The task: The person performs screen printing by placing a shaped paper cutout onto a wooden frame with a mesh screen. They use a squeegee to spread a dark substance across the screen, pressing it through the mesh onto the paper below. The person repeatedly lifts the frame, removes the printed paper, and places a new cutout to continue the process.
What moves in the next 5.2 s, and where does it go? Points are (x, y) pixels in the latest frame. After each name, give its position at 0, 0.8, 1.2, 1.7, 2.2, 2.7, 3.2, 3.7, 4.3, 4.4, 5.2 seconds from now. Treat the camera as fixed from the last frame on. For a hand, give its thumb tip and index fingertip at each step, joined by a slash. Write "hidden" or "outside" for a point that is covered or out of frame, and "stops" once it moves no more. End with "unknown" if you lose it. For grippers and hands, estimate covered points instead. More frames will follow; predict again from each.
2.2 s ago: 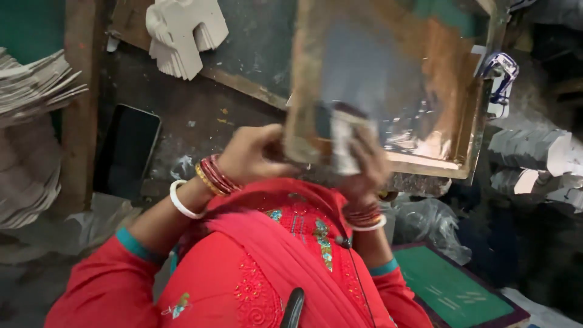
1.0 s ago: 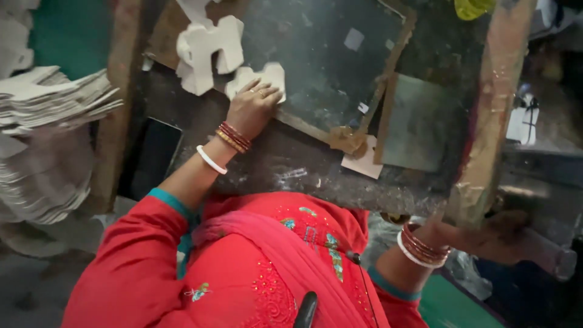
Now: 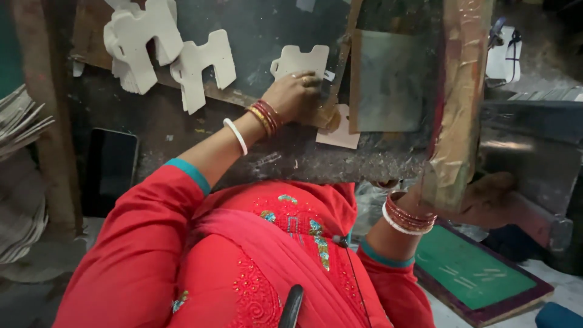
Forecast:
wooden screen printing frame: (458, 100) (457, 104) (412, 88) (345, 76) (349, 75) (350, 73) (346, 71) (425, 69) (453, 73) (447, 77) (445, 95)
squeegee: (530, 173) (534, 162) (442, 163) (361, 121) (292, 71) (289, 95) (320, 107) (508, 136) (510, 163) (512, 161) (517, 154)
white paper cutout: (205, 62) (205, 62) (205, 62) (205, 62) (205, 62) (205, 62) (205, 62) (205, 62) (205, 62) (202, 58) (294, 71)
left hand: (310, 101)/(319, 92) (315, 94)/(318, 92) (309, 159)/(314, 153) (253, 161)/(226, 148) (252, 161)/(226, 139) (250, 161)/(226, 142) (253, 158)/(233, 146) (288, 60)/(278, 47) (229, 81)/(225, 76) (219, 71)/(217, 70) (308, 99)/(315, 96)
right hand: (434, 175)/(459, 178) (471, 137)/(500, 129) (444, 146)/(445, 147) (379, 133)/(374, 118) (305, 79)/(304, 65) (299, 118)/(283, 97) (332, 123)/(336, 110) (482, 152)/(531, 164) (513, 177)/(526, 178) (501, 175)/(525, 169) (496, 165)/(523, 152)

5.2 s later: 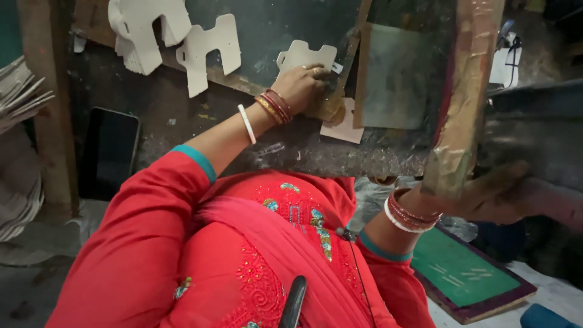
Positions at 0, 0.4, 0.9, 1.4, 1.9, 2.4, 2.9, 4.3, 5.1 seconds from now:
wooden screen printing frame: (466, 91) (403, 66) (362, 73) (366, 72) (389, 69) (468, 59) (459, 77) (365, 72) (395, 66)
squeegee: (537, 155) (425, 138) (304, 43) (294, 118) (401, 153) (534, 147) (530, 144) (308, 38) (394, 153)
white paper cutout: (307, 60) (301, 63) (301, 63) (301, 63) (301, 63) (277, 5) hidden hidden hidden
white paper cutout: (210, 48) (210, 48) (210, 48) (210, 48) (210, 48) (210, 48) (283, 49) hidden (284, 71)
left hand: (320, 90)/(327, 87) (309, 122)/(316, 118) (262, 156)/(237, 133) (260, 154)/(235, 130) (289, 156)/(300, 116) outside (296, 75)/(310, 65) (264, 153)/(241, 134) (293, 161)/(301, 131)
right hand: (515, 165)/(543, 153) (405, 134)/(424, 119) (322, 59)/(310, 41) (302, 138)/(288, 119) (391, 143)/(405, 128) (486, 158)/(518, 164) (470, 158)/(507, 167) (325, 56)/(310, 38) (384, 145)/(400, 131)

